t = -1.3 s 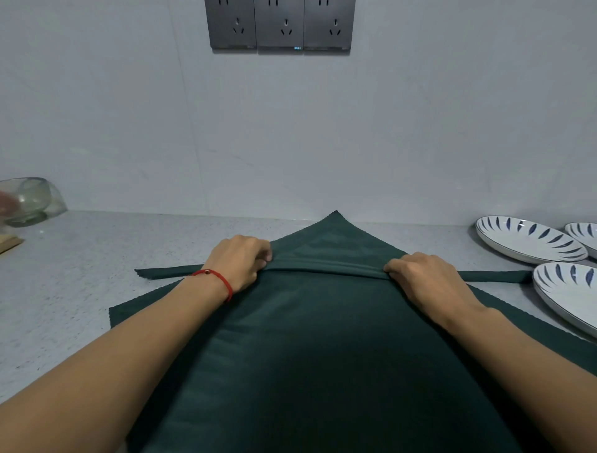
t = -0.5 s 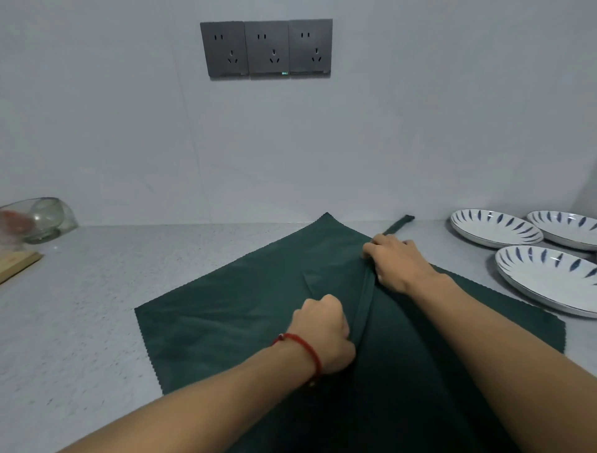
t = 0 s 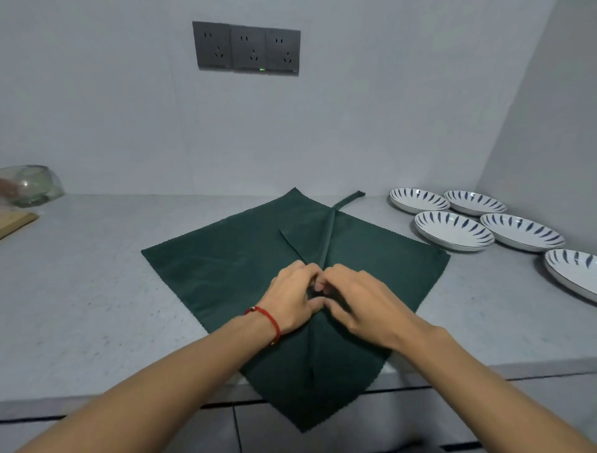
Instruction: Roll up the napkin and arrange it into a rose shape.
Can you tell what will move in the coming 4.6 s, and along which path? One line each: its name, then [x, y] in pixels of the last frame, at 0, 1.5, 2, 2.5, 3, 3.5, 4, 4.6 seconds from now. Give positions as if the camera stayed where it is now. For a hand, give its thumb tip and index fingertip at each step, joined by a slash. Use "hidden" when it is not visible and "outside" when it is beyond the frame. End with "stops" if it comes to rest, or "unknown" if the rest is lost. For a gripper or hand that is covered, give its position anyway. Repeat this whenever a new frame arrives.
rolled dark green napkin: [321, 257] [314, 278] [314, 271] [315, 268] stops
left hand: [327, 302]/[321, 289] [304, 356]/[305, 346] [309, 351]/[313, 336] [309, 332]/[308, 339] [303, 327]/[298, 329] [306, 335]/[306, 336] [304, 333]/[301, 333] [300, 326]/[301, 326]
right hand: [326, 301]/[321, 293] [307, 351]/[311, 350] [309, 338]/[309, 343] [308, 349]/[313, 349] [311, 337]/[320, 338] [312, 331]/[317, 337] [307, 326]/[307, 328] [305, 324]/[306, 324]

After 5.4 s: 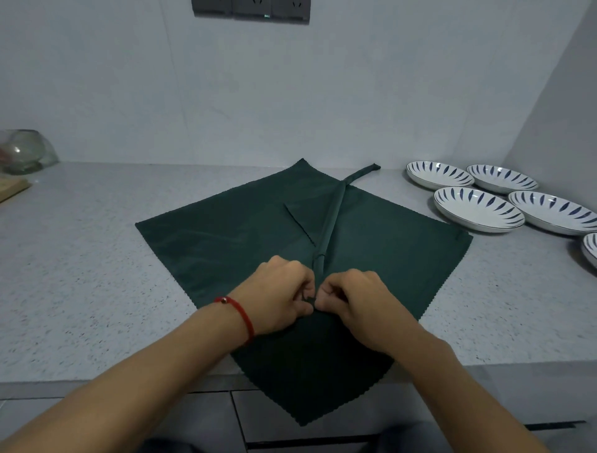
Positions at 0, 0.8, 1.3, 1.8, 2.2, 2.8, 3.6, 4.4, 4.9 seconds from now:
rolled dark green napkin: [324, 238] [326, 231] [329, 229] [328, 227] [328, 225] [329, 221] [329, 217] stops
left hand: [310, 308]/[308, 300] [311, 296]/[311, 291] [316, 291]/[311, 282] [313, 285]/[309, 281] [314, 279]/[311, 274] [311, 261]/[315, 260] [307, 249]/[311, 253] [317, 228]/[314, 233] [318, 223]/[321, 227]
right hand: [314, 300]/[322, 306] [317, 298]/[327, 296] [324, 284]/[329, 289] [318, 290]/[318, 274] [319, 274]/[322, 275] [319, 261]/[326, 268] [314, 258]/[322, 246] [318, 242]/[320, 232] [341, 218]/[336, 235]

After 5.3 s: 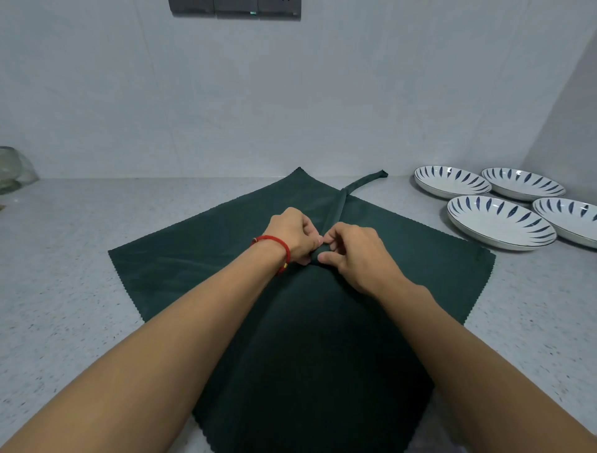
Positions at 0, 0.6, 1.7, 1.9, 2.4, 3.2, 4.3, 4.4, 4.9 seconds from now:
rolled dark green napkin: [326, 234] [331, 228] [332, 223] [329, 222] [334, 214] [306, 252] [324, 205] [297, 197] [293, 212]
left hand: [316, 239]/[317, 244] [322, 228]/[326, 232] [327, 223]/[325, 224] [332, 212]/[332, 212] [335, 225]/[331, 206] [309, 227]/[314, 225] [314, 182]/[330, 187] [342, 196]/[338, 192] [318, 239]/[323, 170]
right hand: [318, 256]/[326, 245] [353, 225]/[352, 239] [329, 236]/[333, 216] [328, 227]/[337, 214] [332, 203]/[346, 222] [328, 242]/[339, 251] [288, 251]/[327, 188] [280, 252]/[328, 189] [282, 269]/[275, 190]

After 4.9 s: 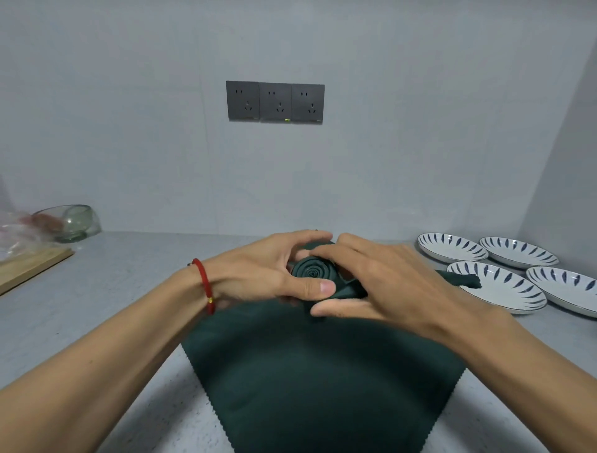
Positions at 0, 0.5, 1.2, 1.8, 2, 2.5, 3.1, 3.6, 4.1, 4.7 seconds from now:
rolled dark green napkin: [317, 271] [323, 272] [323, 267] [330, 271] [331, 267] [331, 267] [336, 256] [330, 259] [320, 260] [319, 256]
left hand: [334, 290]/[338, 242] [351, 292]/[339, 241] [351, 273]/[320, 200] [358, 287]/[334, 208] [367, 277]/[342, 207] [359, 288]/[340, 209] [373, 265]/[347, 205] [357, 269]/[348, 237] [336, 280]/[341, 238] [336, 283]/[340, 236]
right hand: [310, 308]/[305, 255] [307, 318]/[310, 261] [311, 299]/[327, 255] [309, 314]/[330, 257] [310, 304]/[348, 257] [315, 309]/[330, 251] [328, 303]/[352, 245] [323, 303]/[355, 250] [351, 262]/[347, 260] [338, 258]/[342, 250]

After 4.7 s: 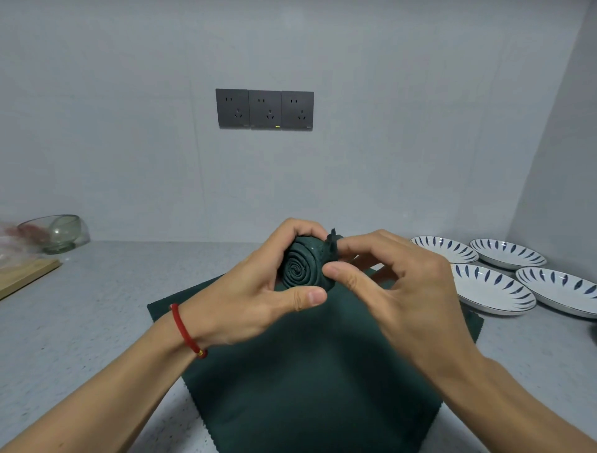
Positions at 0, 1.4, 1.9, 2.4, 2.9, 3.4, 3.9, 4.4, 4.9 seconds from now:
rolled dark green napkin: [307, 263] [325, 266] [324, 279] [327, 279] [321, 271] [314, 275] [313, 289] [328, 311] [319, 327]
left hand: [325, 290]/[329, 243] [321, 263]/[332, 240] [317, 269]/[325, 267] [320, 272]/[322, 271] [329, 281]/[320, 254] [322, 297]/[309, 254] [329, 309]/[315, 268] [327, 343]/[305, 313] [334, 350]/[315, 307]
right hand: [326, 265]/[330, 258] [339, 267]/[343, 267] [332, 272]/[338, 275] [327, 273]/[331, 270] [332, 259]/[330, 263] [320, 271]/[316, 285] [322, 286]/[325, 288] [368, 263]/[372, 298] [324, 293]/[341, 313]

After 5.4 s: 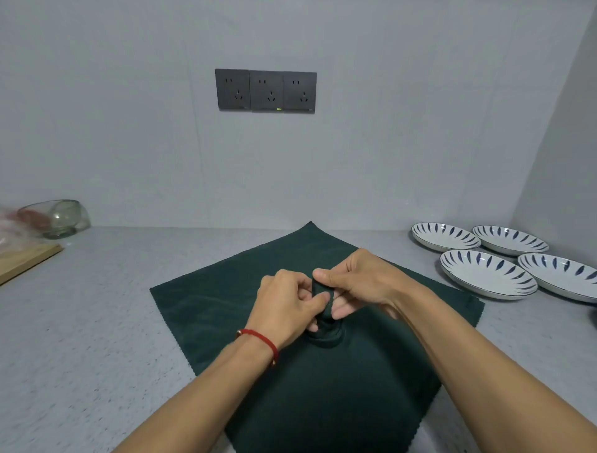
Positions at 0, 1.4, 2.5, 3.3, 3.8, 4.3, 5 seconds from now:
rolled dark green napkin: [325, 322] [320, 327] [317, 318] [326, 340] [327, 345] [325, 343] [324, 337]
left hand: [321, 293]/[303, 306] [326, 287]/[327, 300] [300, 296]/[297, 314] [299, 329]/[303, 334] [304, 327]/[311, 331] [313, 321]/[298, 318] [320, 321]/[306, 324]
right hand: [312, 271]/[318, 293] [326, 274]/[332, 288] [340, 293]/[330, 291] [325, 323]/[322, 318] [316, 330]/[317, 327] [309, 329]/[326, 323] [312, 318]/[338, 310]

